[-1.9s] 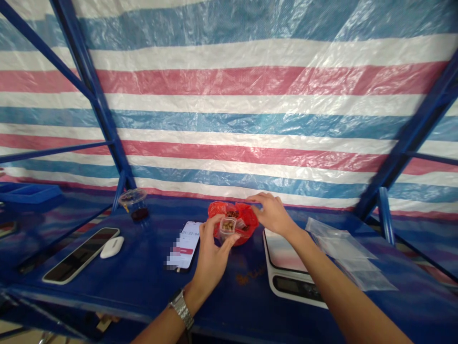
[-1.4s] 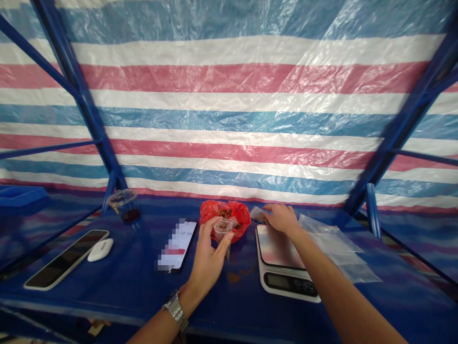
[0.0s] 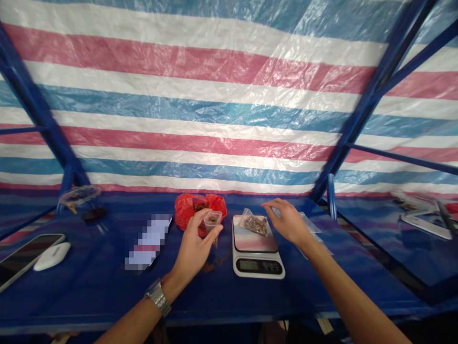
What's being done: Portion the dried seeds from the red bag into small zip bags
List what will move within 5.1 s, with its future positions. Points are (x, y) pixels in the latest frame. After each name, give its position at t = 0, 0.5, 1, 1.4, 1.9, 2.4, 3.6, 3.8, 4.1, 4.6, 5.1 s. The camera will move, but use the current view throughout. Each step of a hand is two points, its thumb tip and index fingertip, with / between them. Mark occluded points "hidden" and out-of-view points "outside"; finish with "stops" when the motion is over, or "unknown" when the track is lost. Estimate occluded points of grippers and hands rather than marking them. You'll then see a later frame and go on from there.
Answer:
small zip bag of seeds: (254, 224) (254, 224) (254, 224) (247, 203) (242, 209) stops
small zip bag of seeds: (213, 223) (214, 225) (210, 224) (209, 222) (201, 221) (203, 220) (207, 227) (211, 229) (211, 228) (218, 233) (254, 238)
left hand: (218, 224)/(211, 211) (219, 224)/(212, 212) (216, 224)/(210, 212) (216, 225)/(209, 211) (208, 225)/(204, 210) (204, 223)/(201, 212) (210, 221)/(212, 217) (213, 225)/(218, 219) (212, 222)/(219, 217) (217, 225)/(223, 217) (217, 229)/(219, 220)
right hand: (267, 207)/(261, 207) (265, 207)/(259, 207) (260, 210)/(257, 211) (250, 202)/(248, 201) (208, 227)/(204, 222) (215, 207)/(210, 208) (220, 211)/(219, 202) (221, 213)/(220, 206) (219, 214)/(221, 205) (222, 213)/(225, 202) (250, 216)/(248, 207)

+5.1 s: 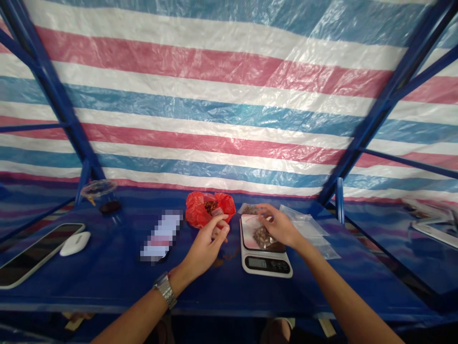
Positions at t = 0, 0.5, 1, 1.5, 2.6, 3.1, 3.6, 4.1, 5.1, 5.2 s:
small zip bag of seeds: (263, 236) (266, 235) (266, 235) (266, 235) (283, 210) (270, 205) (262, 236) (264, 234) (259, 234) (254, 228)
left hand: (228, 226)/(229, 218) (231, 225)/(234, 221) (232, 228)/(234, 224) (236, 229)/(238, 226) (234, 228)/(237, 227) (238, 229)/(241, 227) (238, 227)/(240, 224) (237, 230)/(238, 228) (240, 225)/(240, 221) (241, 223)/(239, 220)
right hand: (258, 215)/(256, 206) (272, 205)/(267, 202) (277, 207)/(274, 206) (272, 211)/(269, 214) (282, 196)/(282, 196) (271, 194)/(270, 191) (255, 225)/(251, 213) (272, 209)/(271, 213) (253, 221)/(254, 214) (247, 218)/(248, 209)

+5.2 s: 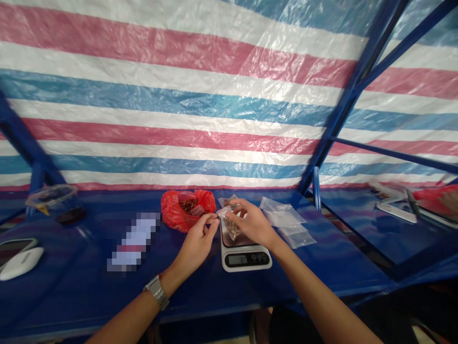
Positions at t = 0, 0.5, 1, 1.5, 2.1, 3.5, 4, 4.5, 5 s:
small zip bag of seeds: (232, 225) (191, 226) (176, 241) (179, 239) (180, 229) (174, 225) stops
small clear plastic scoop cup: (196, 210) (196, 210) (196, 210) (196, 210) hidden (182, 214) (185, 215) (189, 212) (183, 210)
left hand: (218, 220)/(219, 217) (196, 219)/(202, 219) (185, 244)/(194, 236) (191, 239)/(193, 230) (180, 230)/(183, 227) (183, 221)/(180, 202) (183, 222)/(179, 205) (181, 223)/(182, 217) (183, 218)/(185, 207)
right hand: (226, 215)/(228, 205) (201, 223)/(198, 220) (187, 232)/(187, 239) (196, 215)/(191, 218) (199, 209)/(191, 204) (185, 219)/(173, 218) (185, 220)/(178, 219) (189, 219)/(183, 214) (189, 212)/(175, 216)

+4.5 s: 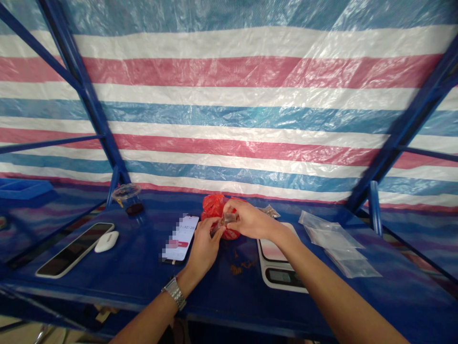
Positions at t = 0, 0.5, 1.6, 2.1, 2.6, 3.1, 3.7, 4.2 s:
small zip bag of seeds: (217, 228) (216, 227) (226, 222) (276, 248) (286, 244) stops
left hand: (222, 226)/(223, 221) (226, 222)/(227, 212) (219, 210)/(224, 208) (267, 233)/(269, 237) (284, 229)/(282, 231) (282, 230)/(278, 233) (247, 223)/(249, 222) (231, 232)/(235, 236)
right hand: (231, 224)/(227, 219) (233, 217)/(222, 219) (229, 210)/(227, 213) (278, 228)/(273, 230) (286, 224)/(284, 228) (279, 226)/(273, 228) (295, 215)/(293, 210) (341, 217)/(329, 214)

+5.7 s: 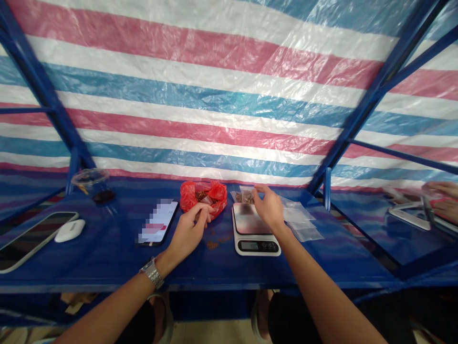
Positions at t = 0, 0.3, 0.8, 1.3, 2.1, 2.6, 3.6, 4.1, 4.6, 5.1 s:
small clear zip bag: hidden hidden (280, 204) (282, 209) (234, 220) (220, 234) (200, 219) (188, 217) (190, 213) (190, 214)
small clear plastic scoop cup: (206, 200) (206, 200) (206, 200) (206, 200) (206, 200) (206, 200) (207, 206) (208, 210) (211, 204) (210, 208)
left hand: (209, 208)/(213, 212) (209, 207)/(213, 212) (209, 208)/(213, 213) (220, 207)/(223, 211) (235, 211)/(231, 218) (226, 222)/(226, 211) (207, 214)/(203, 211) (193, 213)/(191, 210) (194, 212)/(193, 208) (196, 210)/(193, 207)
right hand: (256, 191)/(254, 188) (252, 192)/(251, 196) (284, 203)/(278, 197) (284, 211)/(277, 199) (240, 204)/(242, 193) (219, 216)/(213, 211) (207, 208)/(205, 204) (210, 212)/(206, 209) (218, 206)/(209, 200) (213, 212)/(205, 210)

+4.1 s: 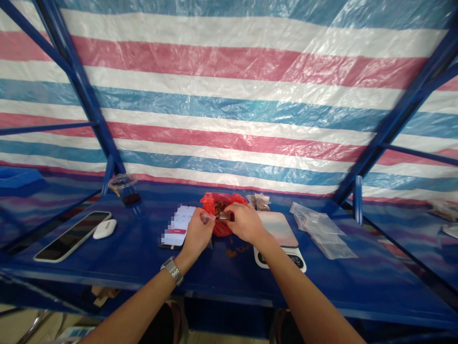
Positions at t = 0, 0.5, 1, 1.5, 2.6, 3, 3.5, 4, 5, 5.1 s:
small clear zip bag: (208, 223) (209, 218) (210, 219) (210, 216) (214, 218) (215, 265) (219, 269) (221, 268) (220, 227) (220, 226)
small clear plastic scoop cup: (226, 216) (229, 210) (228, 214) (228, 206) (237, 217) (242, 269) (236, 273) (234, 269) (296, 207) (301, 221)
left hand: (212, 218)/(210, 215) (213, 218)/(212, 214) (215, 216)/(213, 213) (213, 217)/(208, 202) (222, 219)/(220, 213) (214, 273)/(221, 265) (227, 298)/(229, 258) (223, 278)/(230, 262) (230, 230)/(228, 219) (229, 226)/(227, 216)
right hand: (228, 219)/(225, 215) (236, 212)/(227, 206) (232, 219)/(224, 216) (234, 211)/(227, 204) (241, 221)/(234, 214) (248, 275)/(238, 264) (240, 282)/(234, 269) (238, 279)/(233, 267) (295, 207)/(299, 205) (297, 216)/(300, 216)

